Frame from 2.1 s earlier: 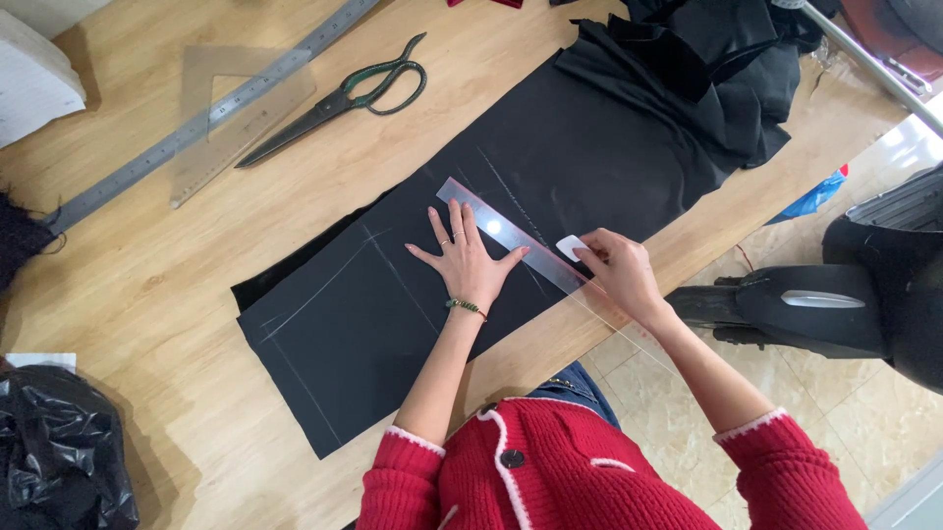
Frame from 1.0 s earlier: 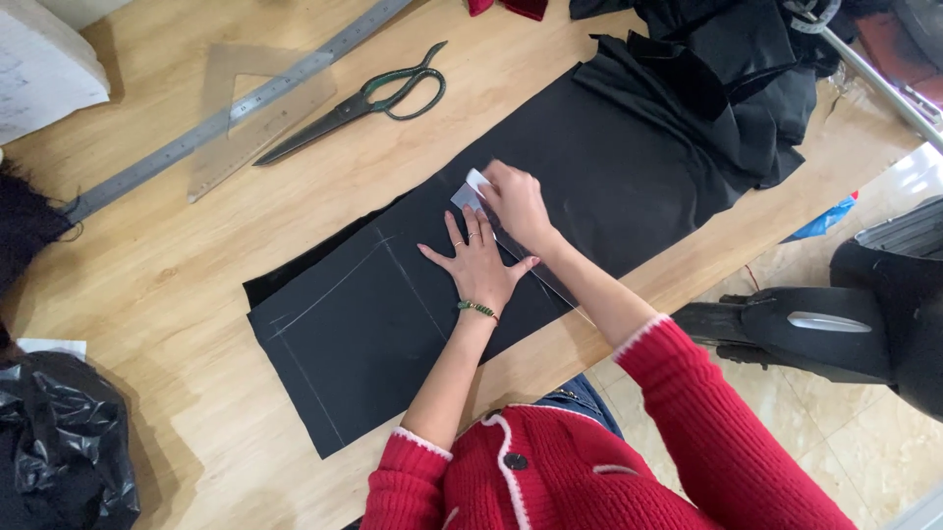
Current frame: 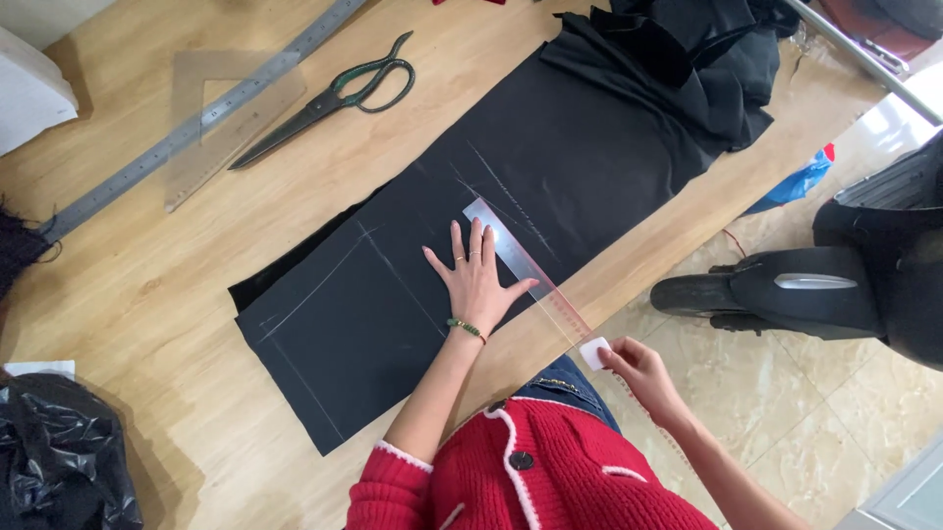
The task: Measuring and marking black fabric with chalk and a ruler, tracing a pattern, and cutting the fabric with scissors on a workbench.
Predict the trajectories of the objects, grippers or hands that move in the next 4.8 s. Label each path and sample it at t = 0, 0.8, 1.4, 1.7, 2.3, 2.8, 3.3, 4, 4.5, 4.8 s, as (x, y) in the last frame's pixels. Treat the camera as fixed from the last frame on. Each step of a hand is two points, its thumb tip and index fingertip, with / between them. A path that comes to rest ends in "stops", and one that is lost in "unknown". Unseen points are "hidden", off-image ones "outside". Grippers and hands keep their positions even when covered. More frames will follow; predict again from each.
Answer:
clear plastic ruler with red edge: (592, 350) (594, 361) (579, 351) (561, 335) (554, 329) (573, 345) (588, 358) (573, 348) (576, 348) (568, 367)
white tailor's chalk: (595, 353) (582, 350) (590, 317) (548, 290) (533, 271) (568, 252) (582, 250) (468, 208) (569, 274) (575, 376)
left hand: (532, 280)/(490, 228) (516, 266)/(496, 229) (517, 274)/(494, 237) (518, 276)/(490, 236) (520, 278)/(485, 233) (517, 276)/(488, 233) (521, 274)/(493, 231) (527, 276)/(491, 232) (526, 273)/(490, 230) (513, 283)/(484, 245)
right hand: (598, 353)/(599, 356) (582, 349)/(584, 352) (593, 319)/(599, 315) (555, 290)/(557, 290) (539, 270)/(540, 270) (571, 251)/(574, 250) (585, 245)/(586, 246) (465, 204)/(478, 206) (570, 279)/(586, 282) (578, 379)/(586, 379)

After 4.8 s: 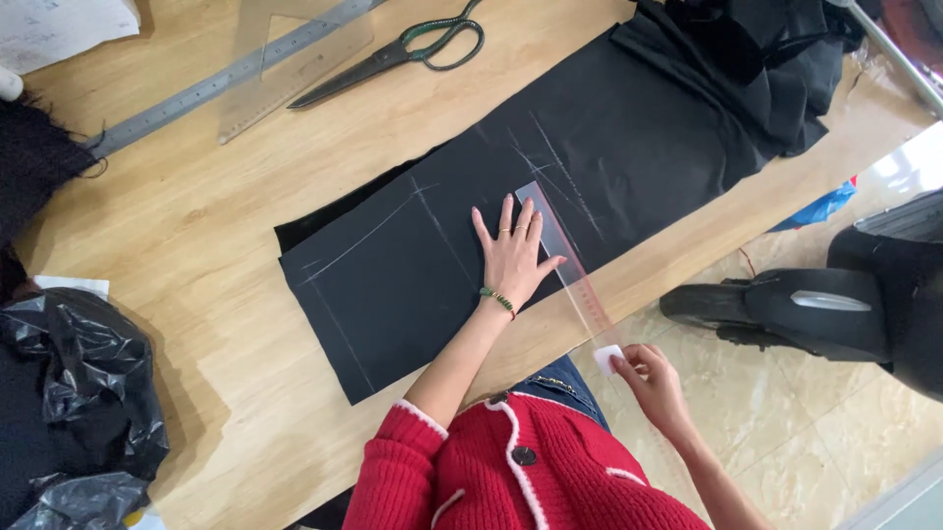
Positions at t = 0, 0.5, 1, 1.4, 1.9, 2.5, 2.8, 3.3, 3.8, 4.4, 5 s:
clear plastic ruler with red edge: (607, 346) (540, 385) (533, 388) (529, 386) (525, 385) (521, 383) (523, 380) (544, 374) (548, 249) (497, 225) (490, 214)
white tailor's chalk: (609, 358) (545, 391) (540, 395) (545, 387) (521, 302) (431, 240) (484, 230) (561, 383) (578, 242) (574, 120) (566, 114)
left hand: (564, 256)/(538, 215) (485, 294)/(460, 259) (482, 298)/(459, 265) (481, 299)/(458, 265) (482, 301)/(456, 265) (483, 304)/(455, 265) (484, 303)/(456, 264) (477, 301)/(479, 260) (484, 279)/(457, 293) (500, 273)/(468, 250) (496, 264)/(456, 239)
right hand: (612, 361)/(618, 362) (545, 393)/(549, 393) (544, 394)/(554, 399) (544, 387)/(553, 388) (525, 303)/(528, 301) (431, 235)/(443, 237) (496, 225)/(503, 234) (571, 381)/(558, 382) (584, 236)/(593, 232) (580, 118)/(586, 121) (570, 110)/(577, 116)

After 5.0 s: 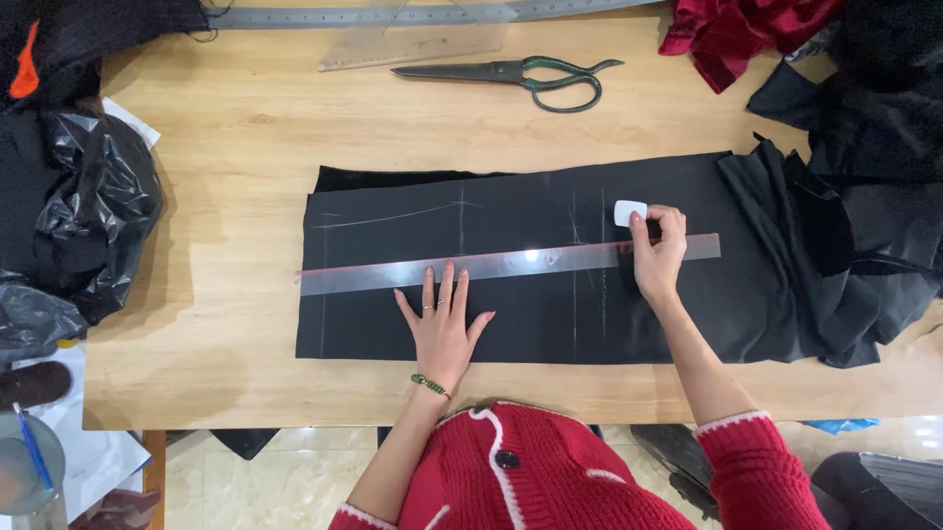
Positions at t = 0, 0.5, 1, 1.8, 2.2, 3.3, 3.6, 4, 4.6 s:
clear plastic ruler with red edge: (511, 264) (511, 263) (512, 263) (510, 263) (520, 319) (507, 325) (514, 334) (514, 338) (582, 401)
white tailor's chalk: (631, 213) (586, 224) (468, 250) (633, 277) (572, 258) (630, 250) (619, 282) (562, 335) (582, 411)
left hand: (491, 311)/(467, 269) (498, 307)/(477, 272) (539, 318)/(515, 270) (504, 279)/(480, 258) (522, 309)/(507, 296) (512, 310)/(495, 267) (509, 334)/(492, 301) (497, 350)/(471, 336) (534, 351)/(512, 335)
right hand: (636, 212)/(640, 220) (595, 225)/(600, 225) (467, 248)/(472, 248) (634, 278)/(635, 273) (572, 258)/(573, 253) (635, 255)/(637, 250) (623, 279)/(625, 285) (566, 333)/(567, 333) (582, 414)/(587, 410)

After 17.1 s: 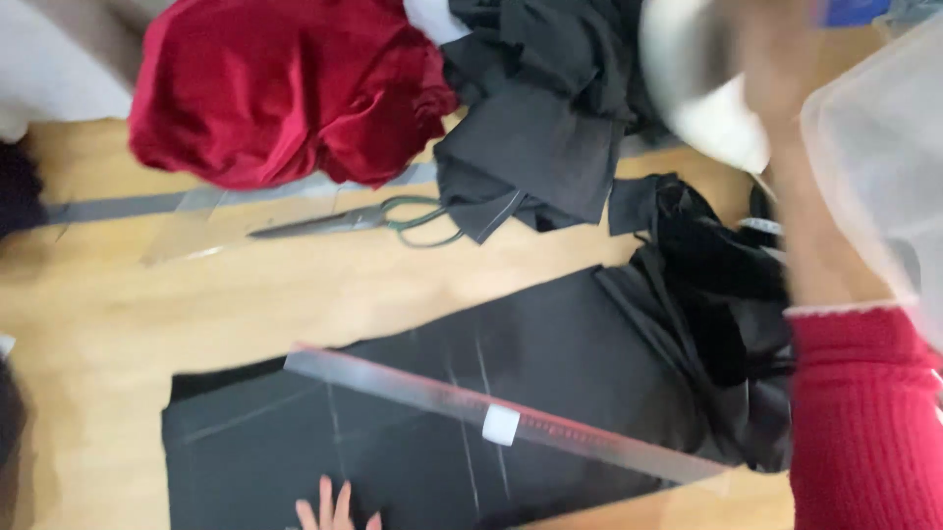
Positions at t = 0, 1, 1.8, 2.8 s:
clear plastic ruler with red edge: (504, 417) (514, 388) (681, 270) (625, 317)
white tailor's chalk: (501, 424) (518, 374) (727, 228) (499, 301)
white French curve template: (707, 96) (369, 521) (390, 466) (409, 397)
left hand: (374, 510)/(347, 483) outside (299, 494)/(315, 464) (370, 480)/(360, 448)
right hand: (755, 16)/outside (486, 425)/(496, 393) (686, 246)/(713, 242) (449, 354)/(464, 339)

